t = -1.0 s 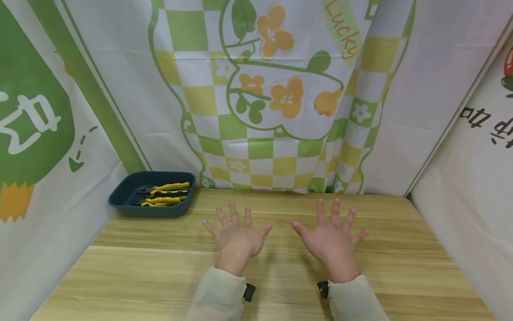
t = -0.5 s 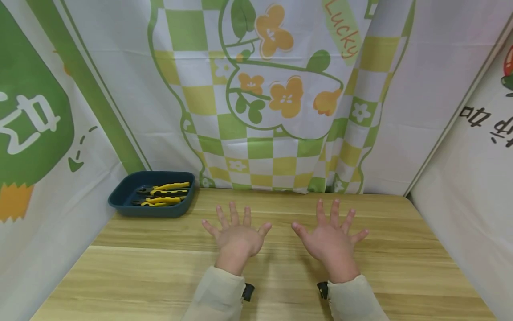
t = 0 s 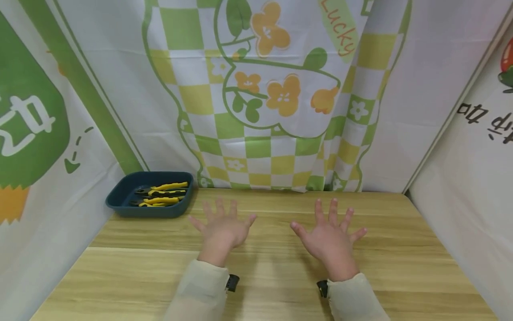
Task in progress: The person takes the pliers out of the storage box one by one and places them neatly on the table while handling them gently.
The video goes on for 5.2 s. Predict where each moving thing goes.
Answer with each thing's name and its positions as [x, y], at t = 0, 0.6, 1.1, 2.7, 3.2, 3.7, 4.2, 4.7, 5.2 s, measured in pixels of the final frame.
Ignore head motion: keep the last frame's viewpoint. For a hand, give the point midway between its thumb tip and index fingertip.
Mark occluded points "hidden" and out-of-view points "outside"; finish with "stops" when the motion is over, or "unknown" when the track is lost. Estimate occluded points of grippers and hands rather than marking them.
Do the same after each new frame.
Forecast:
dark blue storage box: [150, 194] [150, 194] [150, 194] [151, 194] [153, 195] [155, 196] [161, 199] [171, 206] [190, 212]
yellow and black combination pliers: [156, 202] [156, 202] [156, 202] [156, 202] [156, 202] [163, 205] [168, 208] [180, 215] [197, 223]
left hand: [238, 203] [177, 187] [131, 190] [112, 197] unknown

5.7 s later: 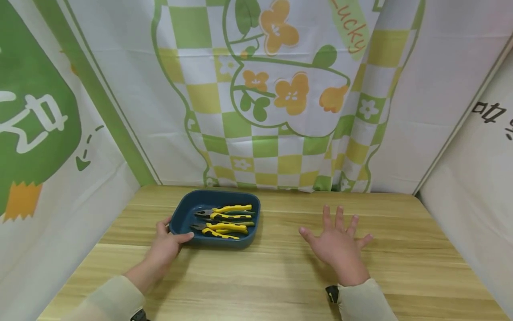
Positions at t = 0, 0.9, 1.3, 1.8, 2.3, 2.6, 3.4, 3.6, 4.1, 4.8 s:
dark blue storage box: [215, 218] [251, 235] [253, 236] [256, 237] [260, 240] [260, 240] [262, 240] [262, 240] [262, 240] hidden
yellow and black combination pliers: [221, 230] [254, 250] [257, 251] [260, 251] [263, 254] stops
left hand: [177, 223] [210, 241] [208, 235] [213, 234] [216, 237] stops
right hand: [305, 214] [309, 214] [310, 214] [312, 214] [316, 213] [318, 209] [312, 196] [308, 198] [297, 205] [285, 226]

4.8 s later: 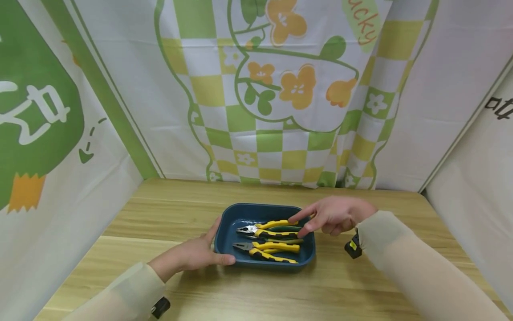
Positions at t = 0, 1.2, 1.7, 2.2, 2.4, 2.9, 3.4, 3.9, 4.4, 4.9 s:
yellow and black combination pliers: [267, 251] [267, 251] [266, 251] [263, 254] [263, 254] [262, 255] [263, 253] [269, 249] [273, 245] [282, 226]
right hand: [289, 223] [280, 238] [279, 241] [277, 245] [277, 246] [275, 244] [277, 243] [283, 239] [288, 237] [296, 232]

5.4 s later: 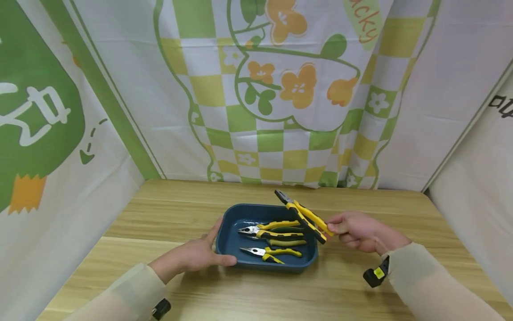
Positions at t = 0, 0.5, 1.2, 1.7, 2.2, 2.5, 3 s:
yellow and black combination pliers: [304, 215] [332, 209] [349, 226] stops
right hand: [315, 227] [339, 224] [353, 236] stops

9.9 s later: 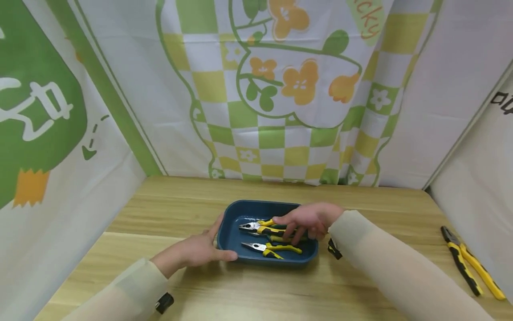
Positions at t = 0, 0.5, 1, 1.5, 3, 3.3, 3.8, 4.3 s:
yellow and black needle-nose pliers: [272, 249] [272, 249] [271, 250] [272, 250] [272, 237] [279, 233] [291, 224] [303, 213]
right hand: [272, 228] [276, 235] [279, 240] [280, 244] [282, 235] [289, 232] [298, 224] [309, 217]

